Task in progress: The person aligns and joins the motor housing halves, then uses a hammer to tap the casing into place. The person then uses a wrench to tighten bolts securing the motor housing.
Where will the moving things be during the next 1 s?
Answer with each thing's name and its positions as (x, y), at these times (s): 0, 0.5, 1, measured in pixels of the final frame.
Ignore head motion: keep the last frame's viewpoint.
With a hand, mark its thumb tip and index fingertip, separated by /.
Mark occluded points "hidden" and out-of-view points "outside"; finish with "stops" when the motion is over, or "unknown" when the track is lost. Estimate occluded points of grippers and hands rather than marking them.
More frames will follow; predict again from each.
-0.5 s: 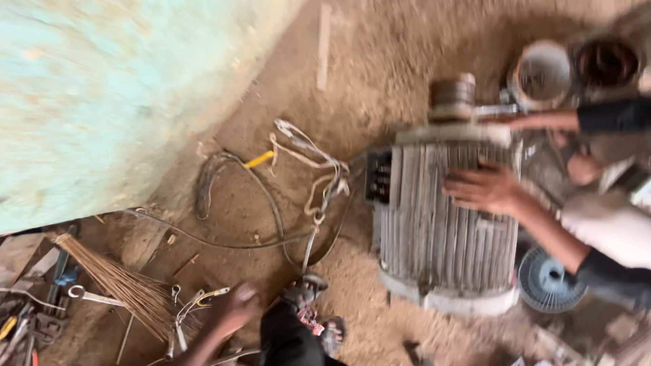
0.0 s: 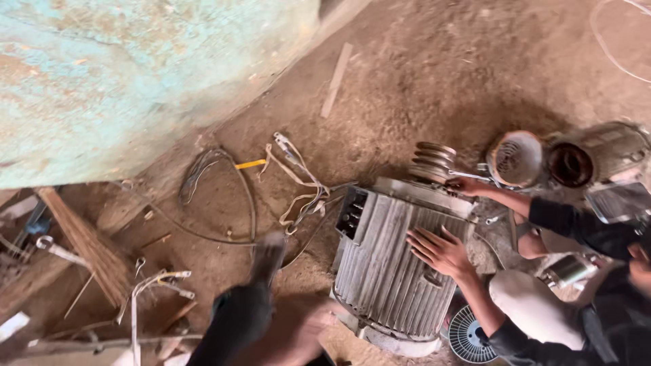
hammer with dark handle: hidden (452, 196) (407, 194)
left hand: (312, 320)/(330, 313) (348, 299)/(349, 295) (376, 298)/(375, 290)
right hand: (442, 225)/(412, 227) (450, 217)/(457, 206) (396, 189)/(399, 187)

